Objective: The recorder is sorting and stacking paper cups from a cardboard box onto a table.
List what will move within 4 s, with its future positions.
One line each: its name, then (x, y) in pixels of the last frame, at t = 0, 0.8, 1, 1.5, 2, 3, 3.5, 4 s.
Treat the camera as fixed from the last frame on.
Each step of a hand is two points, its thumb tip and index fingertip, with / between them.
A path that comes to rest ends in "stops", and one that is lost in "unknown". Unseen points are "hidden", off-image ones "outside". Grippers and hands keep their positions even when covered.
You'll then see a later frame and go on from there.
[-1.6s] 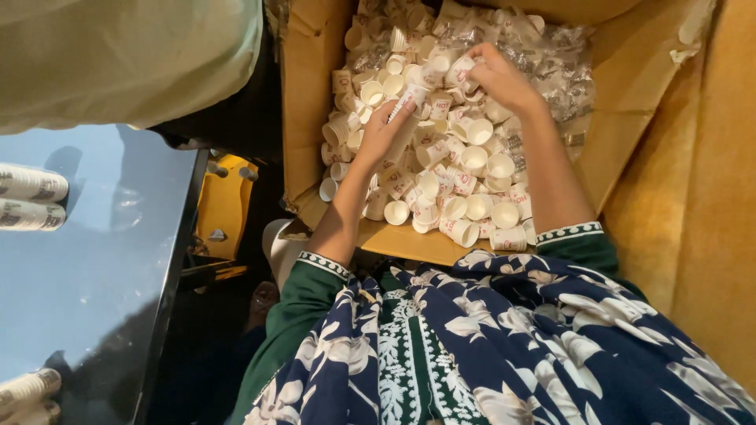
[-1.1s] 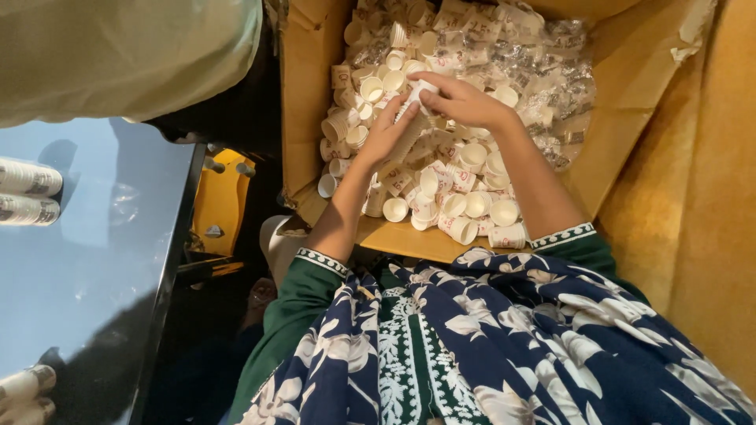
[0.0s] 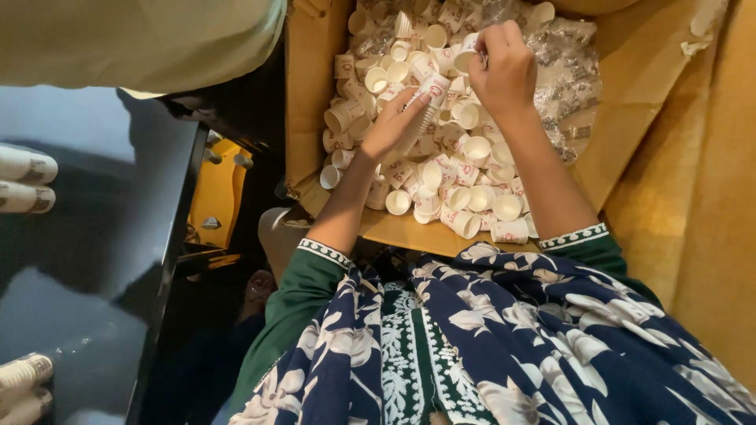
tall stack of paper cups: (422, 109) (421, 96) (417, 87) (418, 99) (422, 103) (405, 96) (407, 96) (419, 92)
white paper cup with red print: hidden hidden hidden hidden hidden hidden (440, 99) (437, 57)
left hand: (425, 98)/(435, 98) (423, 83)/(426, 73) (414, 74)/(420, 69) (417, 86)/(420, 84) (417, 92)/(422, 93) (394, 82)/(403, 77) (399, 84)/(409, 80) (409, 85)/(418, 79)
right hand: (482, 53)/(478, 41) (465, 60)/(466, 40) (454, 105)/(460, 94) (449, 92)/(449, 82) (451, 71)/(450, 62) (441, 102)/(427, 78) (437, 114)/(434, 94) (438, 56)/(447, 55)

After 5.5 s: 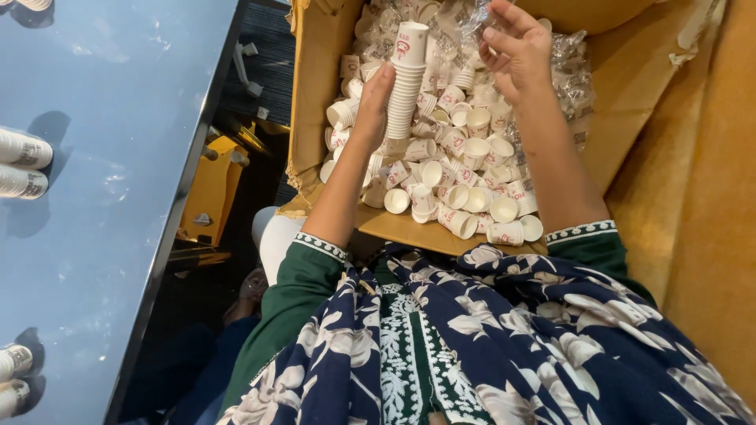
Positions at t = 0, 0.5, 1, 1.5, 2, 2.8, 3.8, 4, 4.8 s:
tall stack of paper cups: (405, 83) (410, 81) (409, 85) (427, 95) (423, 94) (430, 96) (423, 101) (413, 87) (415, 70)
clear plastic sleeve: (477, 24) (463, 25) (450, 44) (457, 48) (447, 48) (435, 63) (423, 52) stops
left hand: (389, 67)/(411, 72) (390, 67)/(415, 84) (391, 70)/(414, 87) (417, 88)/(430, 97) (420, 89)/(424, 96) (427, 101)/(416, 88) (414, 87)/(417, 84) (401, 79)/(407, 71) (396, 82)/(409, 61)
right hand: (488, 32)/(495, 4) (457, 41)/(470, 12) (440, 64)/(441, 58) (461, 55)/(453, 45) (453, 47)/(452, 41) (452, 59)/(447, 54) (446, 69)/(447, 66) (425, 86)/(423, 86) (412, 103)/(434, 39)

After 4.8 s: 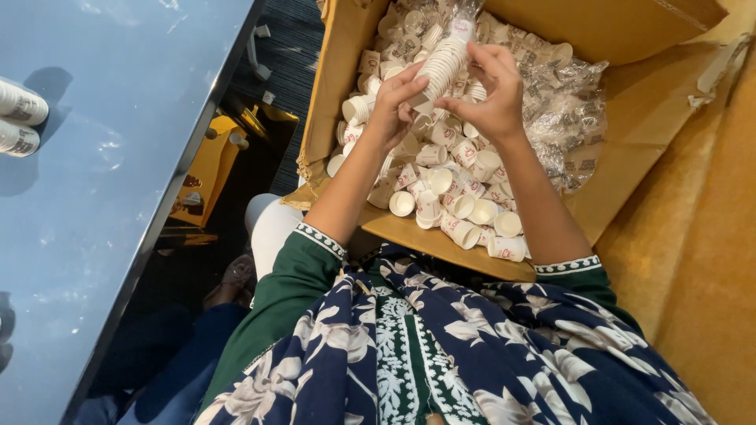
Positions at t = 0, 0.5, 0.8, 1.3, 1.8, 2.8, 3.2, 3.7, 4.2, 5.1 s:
tall stack of paper cups: (442, 68) (446, 68) (431, 88) (447, 104) (435, 98) (461, 92) (465, 97) (445, 101) (457, 91) (450, 104)
clear plastic sleeve: (451, 50) (455, 61) (440, 80) (451, 99) (437, 98) (455, 89) (460, 93) (438, 94) (452, 81) (445, 103)
left hand: (423, 78)/(435, 59) (435, 87)/(426, 77) (428, 81)/(409, 85) (424, 107)/(403, 68) (428, 91)/(423, 80) (404, 58)/(415, 50) (431, 111)/(446, 58) (441, 88)/(428, 85) (418, 83)/(407, 25) (427, 101)/(440, 91)
right hand: (435, 102)/(465, 41) (449, 82)/(453, 72) (445, 89)/(450, 78) (432, 108)/(435, 94) (460, 84)/(454, 79) (484, 75)/(482, 70) (499, 70)/(495, 67) (437, 111)/(467, 39) (455, 132)/(453, 88) (456, 133)/(459, 93)

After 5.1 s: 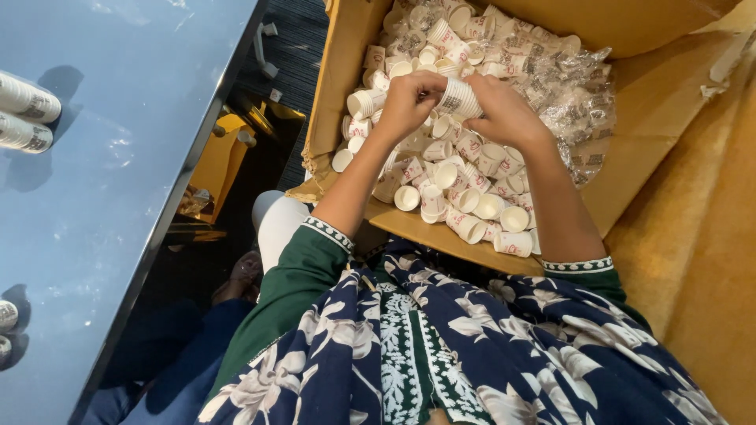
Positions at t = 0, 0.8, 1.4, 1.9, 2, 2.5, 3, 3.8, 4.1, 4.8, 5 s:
tall stack of paper cups: (458, 98) (443, 99) (366, 34) (23, 128) outside outside (29, 125) outside stops
clear plastic sleeve: (454, 97) (444, 94) (365, 32) (17, 128) outside outside (29, 125) outside stops
left hand: (435, 95)/(448, 85) (441, 69)/(460, 82) (381, 34)/(349, 6) (69, 121)/(7, 161) outside (3, 125)/outside (12, 131)/outside (433, 83)/(442, 55) (414, 96)/(409, 81) (419, 93)/(374, 88) (437, 99)/(406, 90)
right hand: (464, 127)/(467, 86) (479, 96)/(444, 52) (406, 224)/(386, 187) (411, 227)/(378, 187) (411, 227)/(379, 188) (410, 226)/(374, 189) (406, 229)/(372, 192) (405, 219)/(389, 192) (402, 213)/(394, 186) (457, 132)/(473, 85) (452, 144)/(461, 99)

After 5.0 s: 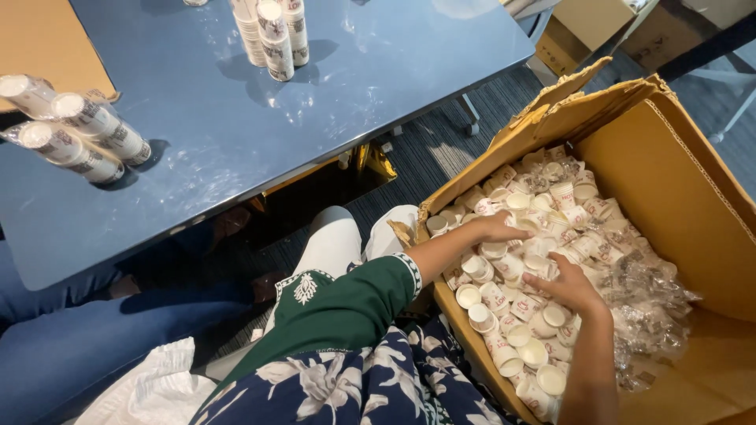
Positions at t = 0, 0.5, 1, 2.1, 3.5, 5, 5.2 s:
short stack of paper cups: hidden (531, 234) (531, 235) (554, 221) (553, 237) (545, 219) (549, 222)
white paper cup with red print: hidden (549, 264) (554, 250) (564, 233) hidden hidden hidden
white paper cup with red print: hidden hidden hidden hidden hidden (550, 268) (600, 259)
left hand: (533, 237)/(507, 211) (531, 246)/(538, 233) (537, 261)/(548, 220) (555, 212)/(557, 211) (546, 211)/(536, 215) (559, 215)/(545, 215) (559, 215)/(549, 216)
right hand: (524, 279)/(551, 251) (536, 273)/(552, 245) (535, 258)/(554, 224) (549, 243)/(585, 221) (560, 236)/(569, 242) (531, 286)/(535, 267) (582, 271)/(597, 244)

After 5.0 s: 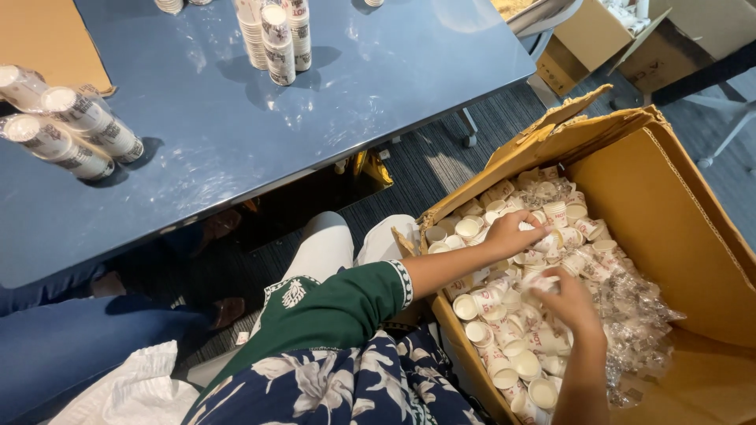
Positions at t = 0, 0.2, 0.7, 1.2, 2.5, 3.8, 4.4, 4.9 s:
short stack of paper cups: (537, 235) (541, 238) (545, 246) (538, 232) (545, 246) (535, 221) (540, 249) (546, 257)
white paper cup with red print: (540, 283) (588, 276) (554, 255) hidden hidden hidden hidden hidden
white paper cup with red print: hidden hidden hidden hidden hidden (469, 292) (577, 258) (569, 260)
left hand: (551, 231)/(537, 231) (551, 232)/(541, 233) (556, 243)/(552, 241) (549, 227)/(542, 226) (553, 234)/(543, 237) (549, 218)/(541, 218) (548, 239)/(550, 241) (556, 243)/(557, 242)
right hand: (521, 300)/(525, 282) (571, 288)/(586, 262) (543, 249)/(569, 230) (476, 286)/(488, 275) (561, 247)/(565, 236) (458, 302)/(465, 280) (560, 264)/(583, 244) (541, 267)/(563, 245)

